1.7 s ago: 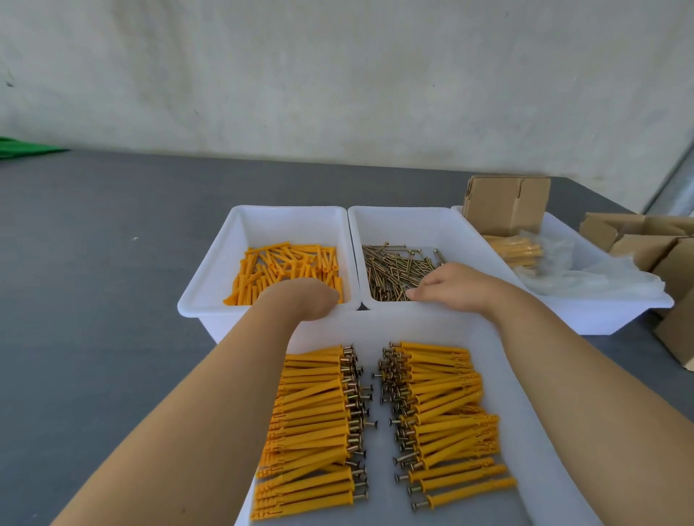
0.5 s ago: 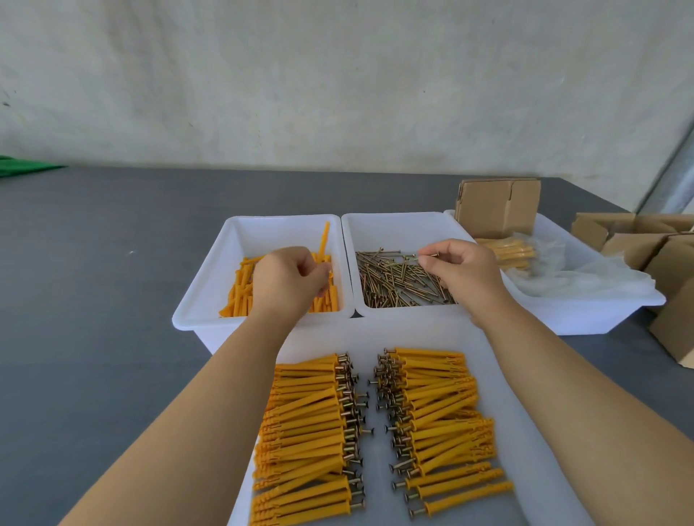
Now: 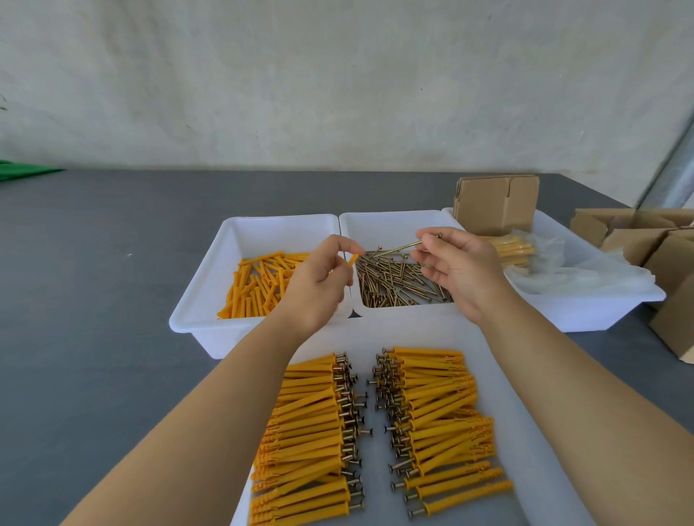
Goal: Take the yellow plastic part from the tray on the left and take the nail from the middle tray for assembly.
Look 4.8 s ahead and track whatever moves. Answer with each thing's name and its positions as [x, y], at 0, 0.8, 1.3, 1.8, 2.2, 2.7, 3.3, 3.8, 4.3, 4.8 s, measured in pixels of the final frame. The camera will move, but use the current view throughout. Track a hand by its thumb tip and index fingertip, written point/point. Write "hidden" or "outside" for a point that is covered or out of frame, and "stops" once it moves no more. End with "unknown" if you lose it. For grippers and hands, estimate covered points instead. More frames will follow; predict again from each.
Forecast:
yellow plastic wall plug: [351, 261] [381, 276] [363, 302] [345, 328] [393, 321] [430, 396] hidden hidden hidden hidden
metal nail: [399, 248] [387, 241] [398, 244] [398, 259] [385, 278] hidden hidden hidden hidden hidden
left hand: [342, 265]/[363, 254] [376, 287]/[361, 282] [363, 266]/[382, 267] [377, 284]/[373, 267] [390, 284]/[390, 265] [418, 385]/[412, 381] [417, 403]/[421, 404] [417, 324]/[416, 328] [308, 310]/[301, 307] [295, 268]/[307, 255]
right hand: [423, 236]/[416, 233] [394, 253]/[393, 247] [421, 220]/[402, 229] [421, 211]/[404, 241] [443, 216]/[413, 230] [433, 215]/[415, 231] [436, 252]/[419, 265] [424, 257]/[415, 266] [403, 313]/[405, 308] [404, 314]/[402, 308]

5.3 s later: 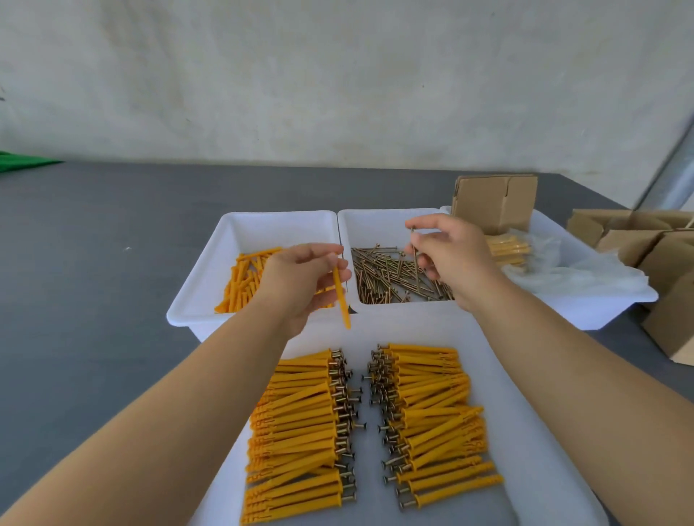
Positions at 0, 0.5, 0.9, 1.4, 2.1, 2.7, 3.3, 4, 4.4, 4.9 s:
yellow plastic wall plug: [340, 295] [371, 352] [375, 342] [423, 332] [422, 350] hidden hidden hidden hidden hidden
metal nail: [415, 258] [405, 272] [385, 284] [380, 310] [372, 348] hidden hidden hidden hidden hidden
left hand: [334, 260]/[344, 252] [387, 309]/[388, 301] [386, 299]/[385, 286] [402, 325]/[410, 324] [310, 266]/[314, 270] [306, 303]/[290, 297] [306, 301]/[288, 288] [292, 301]/[288, 299] [302, 306]/[294, 305] [304, 309]/[300, 308]
right hand: [415, 236]/[407, 222] [417, 245]/[415, 232] [385, 262]/[380, 263] [452, 229]/[434, 236] [429, 248]/[418, 248] [337, 345]/[360, 255] [372, 352]/[380, 276] [400, 315]/[405, 320] [397, 312]/[404, 310] [417, 266]/[408, 263]

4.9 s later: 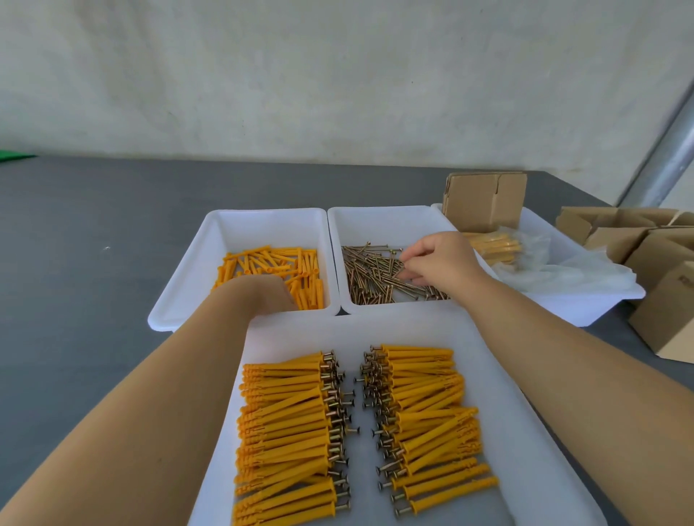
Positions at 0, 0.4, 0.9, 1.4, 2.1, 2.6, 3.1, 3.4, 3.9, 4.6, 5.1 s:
yellow plastic wall plug: hidden hidden [352, 293] [383, 313] [374, 312] [371, 346] hidden hidden hidden hidden hidden
metal nail: hidden [408, 259] [392, 264] [407, 263] [407, 272] [396, 300] hidden hidden hidden hidden hidden
left hand: [294, 310]/[290, 308] [291, 269]/[292, 275] [322, 264]/[335, 268] [368, 317]/[358, 310] [366, 309]/[384, 317] [389, 320]/[397, 320] [419, 367]/[413, 364] [393, 299]/[389, 300] [283, 307]/[278, 301] [285, 302]/[281, 298] [310, 221]/[308, 231]
right hand: [409, 265]/[400, 261] [399, 260]/[414, 233] [382, 288]/[393, 234] [397, 278]/[407, 234] [413, 252]/[428, 234] [436, 237]/[409, 252] [452, 236]/[427, 248] [439, 244]/[422, 249] [393, 277]/[382, 279] [371, 301]/[379, 294] [388, 270]/[382, 263]

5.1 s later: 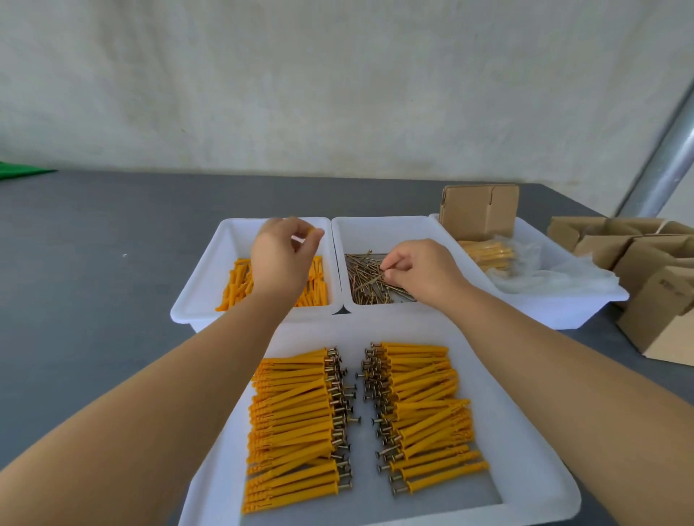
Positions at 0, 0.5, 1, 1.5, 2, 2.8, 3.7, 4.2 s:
yellow plastic wall plug: hidden [335, 305] [349, 346] [359, 354] [379, 355] hidden hidden hidden
metal nail: hidden [403, 266] [391, 297] [401, 268] [379, 301] hidden hidden hidden
left hand: [315, 228]/[314, 237] [321, 262]/[338, 260] [378, 305]/[375, 299] [380, 309]/[376, 305] [384, 309]/[382, 291] [405, 334]/[402, 331] [287, 302]/[280, 302] [279, 288]/[293, 257]
right hand: [387, 273]/[381, 267] [401, 268]/[402, 246] [386, 284]/[381, 270] [398, 267]/[408, 228] [416, 249]/[391, 252] [442, 248]/[425, 246] [401, 278]/[391, 280] [381, 309]/[382, 303]

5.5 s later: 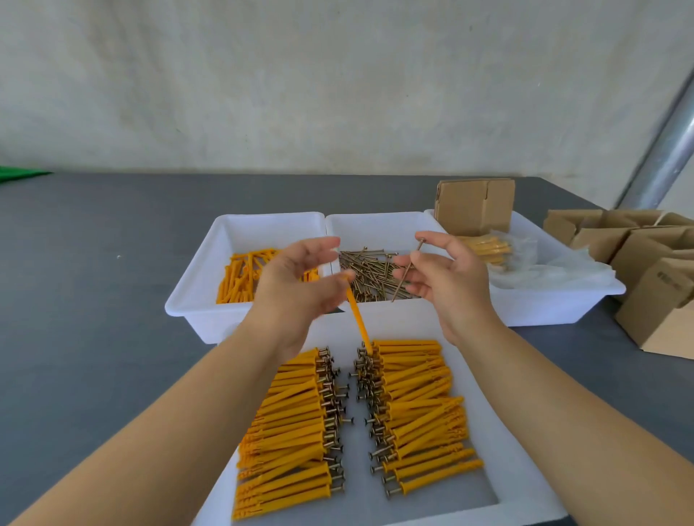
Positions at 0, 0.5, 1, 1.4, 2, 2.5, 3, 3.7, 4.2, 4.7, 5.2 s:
yellow plastic wall plug: [357, 314] [411, 366] [382, 364] [433, 413] hidden hidden hidden hidden hidden hidden hidden
metal nail: [408, 269] [375, 293] [357, 312] hidden hidden hidden hidden hidden hidden hidden hidden
yellow plastic wall plug: hidden hidden hidden hidden hidden hidden hidden hidden hidden [275, 267] [317, 260]
left hand: [350, 283]/[341, 245] [381, 339]/[377, 290] [370, 322]/[359, 277] [415, 378]/[397, 375] [435, 451]/[413, 440] [391, 313]/[380, 319] [297, 304]/[286, 292] [300, 305]/[298, 311] [306, 302]/[304, 304] [294, 262]/[296, 266] [285, 261]/[306, 254]
right hand: [414, 251]/[415, 234] [375, 270]/[369, 252] [352, 282]/[341, 296] [416, 242]/[396, 258] [399, 261]/[386, 274] [402, 259]/[390, 269] [376, 293]/[375, 291] [351, 332]/[369, 324] [358, 290]/[367, 296] [382, 291]/[382, 292] [392, 270]/[393, 249]

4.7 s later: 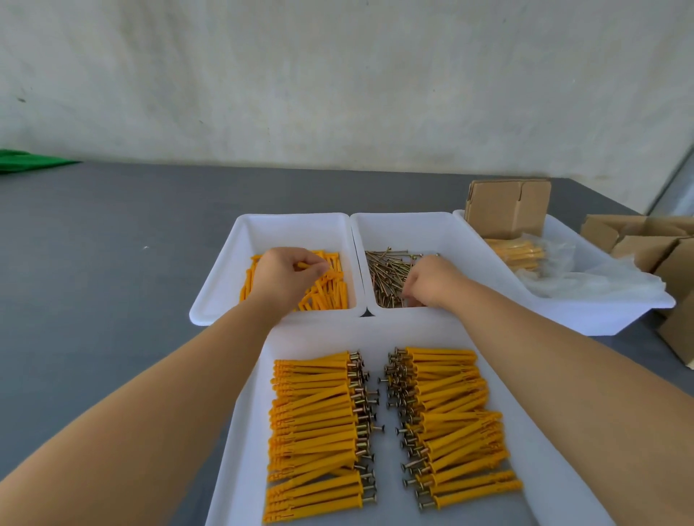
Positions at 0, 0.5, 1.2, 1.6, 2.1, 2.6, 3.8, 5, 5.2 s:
yellow plastic wall plug: [306, 266] [349, 261] [400, 293] [363, 276] [366, 277] [366, 281] [362, 310] hidden hidden
metal nail: hidden [429, 250] [408, 248] [404, 267] [407, 269] [404, 271] [395, 303] hidden hidden
left hand: [325, 262]/[326, 266] [317, 260]/[338, 254] [388, 289]/[405, 278] [351, 273]/[364, 264] [355, 276]/[368, 269] [351, 277]/[376, 267] [355, 280]/[352, 253] [319, 305]/[312, 302] [321, 306]/[312, 301]
right hand: [412, 294]/[410, 295] [425, 273]/[427, 251] [431, 261]/[420, 256] [427, 265]/[415, 260] [431, 266]/[417, 261] [430, 263]/[419, 259] [381, 301]/[372, 292] [406, 316]/[397, 309] [403, 309]/[395, 305]

